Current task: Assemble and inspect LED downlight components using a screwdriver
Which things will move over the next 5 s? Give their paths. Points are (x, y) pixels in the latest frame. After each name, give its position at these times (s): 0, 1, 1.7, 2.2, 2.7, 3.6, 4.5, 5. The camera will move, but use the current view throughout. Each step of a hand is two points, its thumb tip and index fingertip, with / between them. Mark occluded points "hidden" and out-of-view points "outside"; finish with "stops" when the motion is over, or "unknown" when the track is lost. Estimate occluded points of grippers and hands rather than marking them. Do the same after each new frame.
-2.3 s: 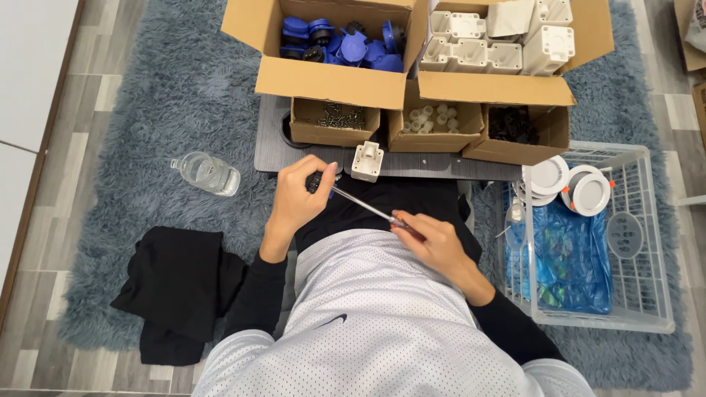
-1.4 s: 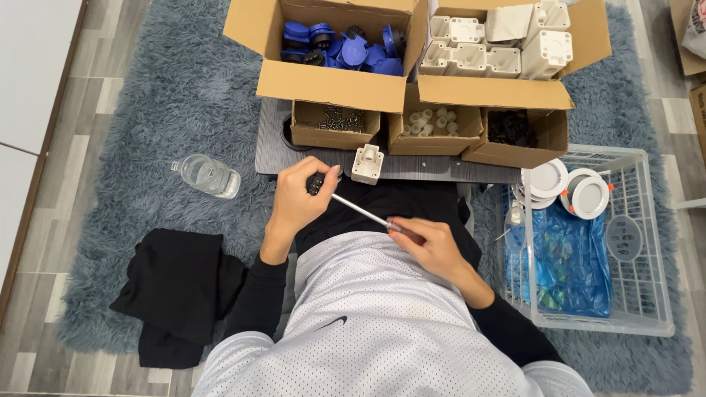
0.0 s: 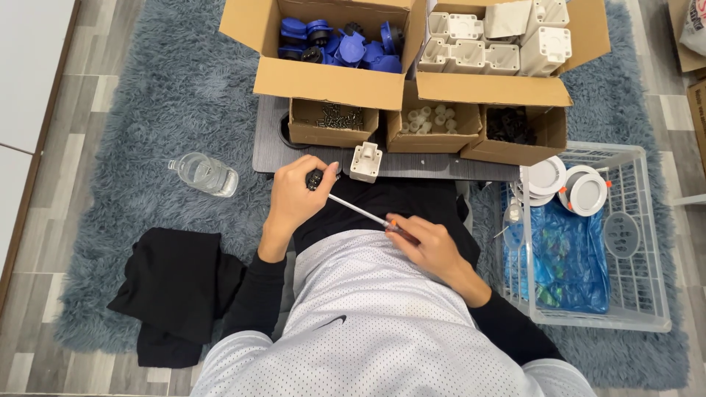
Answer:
orange-handled screwdriver: (377, 219) (378, 208) (390, 195) (398, 193) stops
blue and black socket with flip lid: (318, 179) (301, 166) (326, 171) (370, 202) (365, 216) (373, 195) (397, 157) hidden
left hand: (334, 161)/(327, 180) (314, 150)/(310, 163) (349, 183)/(339, 150) (366, 184)/(386, 189) (359, 190)/(371, 224) (376, 196)/(380, 175) (408, 160)/(413, 140) unknown
right hand: (390, 233)/(388, 217) (396, 223)/(393, 206) (405, 203)/(402, 192) (360, 216)/(370, 181) (402, 210)/(378, 196) (367, 214)/(378, 175) (422, 192)/(409, 178) (422, 178)/(430, 161)

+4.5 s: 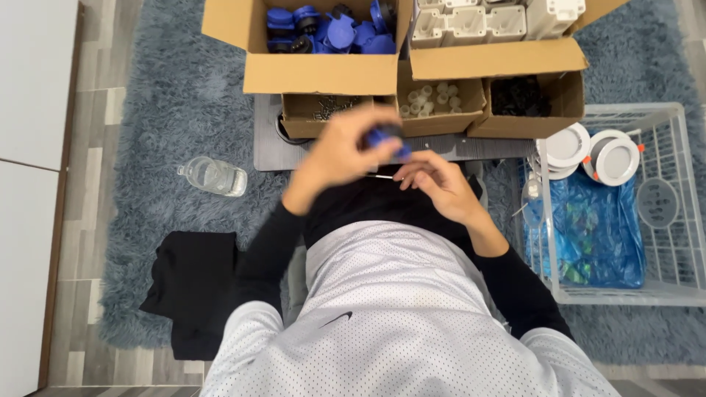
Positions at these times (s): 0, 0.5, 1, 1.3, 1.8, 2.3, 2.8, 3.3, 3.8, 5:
white square plastic housing: (360, 146) (360, 146) (360, 146) (364, 145) (380, 148) (380, 146) (380, 150) stops
right hand: (415, 174)/(402, 160) (419, 157)/(425, 138) (419, 157)/(420, 144) (419, 158)/(418, 157) (377, 148)/(375, 146) (380, 143)/(376, 139) stops

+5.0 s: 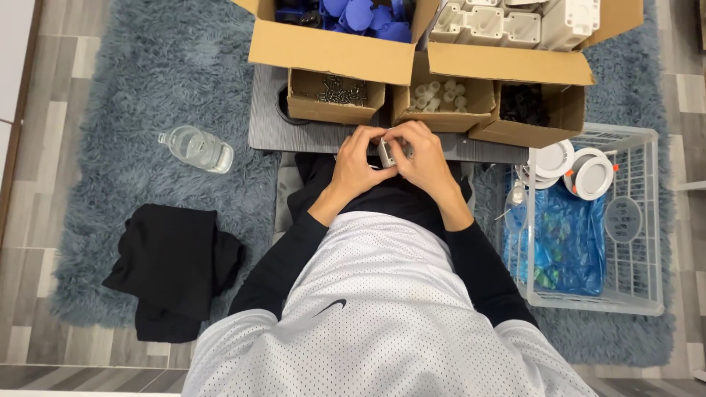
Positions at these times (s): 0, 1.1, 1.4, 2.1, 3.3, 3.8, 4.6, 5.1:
right hand: (392, 141)/(385, 139) (389, 141)/(382, 139) (391, 141)/(384, 139) (392, 142)/(386, 139) (413, 151)/(412, 144) (408, 155)/(409, 148) stops

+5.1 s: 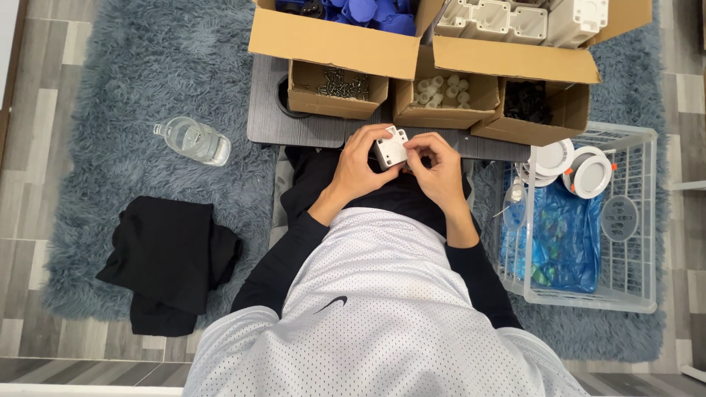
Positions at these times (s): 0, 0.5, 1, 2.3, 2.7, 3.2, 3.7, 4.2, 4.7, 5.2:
left hand: (400, 166)/(391, 137) (400, 166)/(391, 138) (400, 167)/(392, 138) (400, 167)/(386, 127) (393, 168)/(385, 128) (398, 167)/(387, 124) stops
right hand: (408, 151)/(405, 147) (408, 151)/(405, 146) (410, 149)/(407, 146) (411, 144)/(410, 138) (393, 156)/(392, 148) stops

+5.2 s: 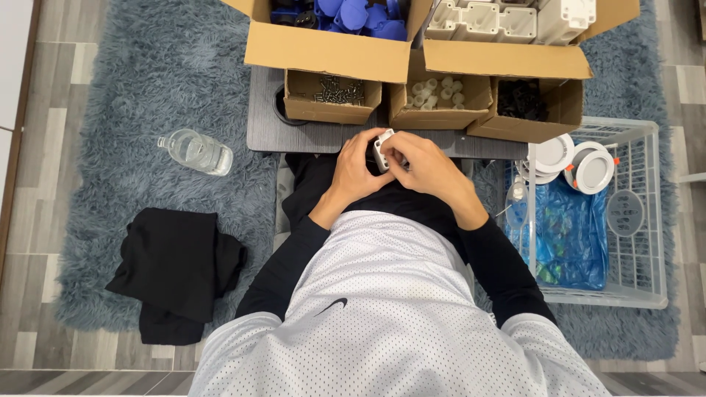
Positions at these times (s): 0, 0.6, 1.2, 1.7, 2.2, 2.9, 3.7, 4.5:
white square plastic housing: (386, 150) (386, 151) (386, 151) (386, 151) (387, 151) (388, 151) (379, 163) (394, 167)
left hand: (398, 170)/(384, 130) (400, 170)/(385, 130) (398, 170)/(385, 131) (396, 171)/(384, 130) (396, 170)/(384, 130) (398, 169)/(384, 130) (369, 155)/(381, 144) (386, 185)/(380, 141)
right hand: (390, 160)/(386, 155) (389, 162)/(385, 159) (390, 162)/(387, 160) (395, 155)/(390, 149) (405, 144)/(400, 140) (407, 143)/(403, 136) (418, 148)/(412, 144) (398, 183)/(403, 143)

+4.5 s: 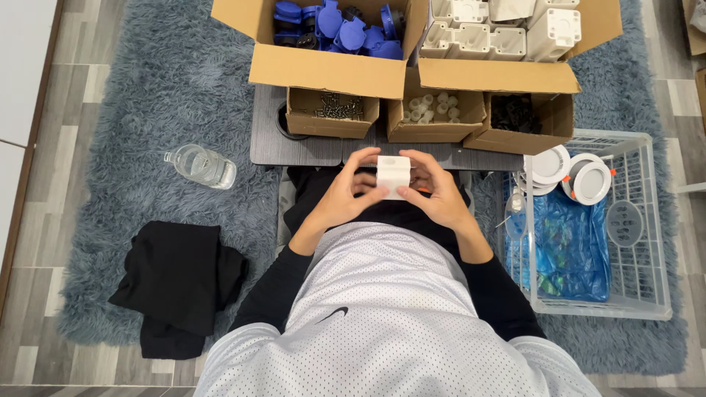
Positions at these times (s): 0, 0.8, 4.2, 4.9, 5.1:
white square plastic housing: (393, 176) (388, 180) hidden (521, 38) (521, 38)
left hand: (386, 193)/(380, 151) (382, 191)/(384, 160) (405, 207)/(408, 191) (402, 207)/(404, 191) (400, 205)/(403, 189)
right hand: (398, 191)/(401, 153) (391, 201)/(392, 170) unknown

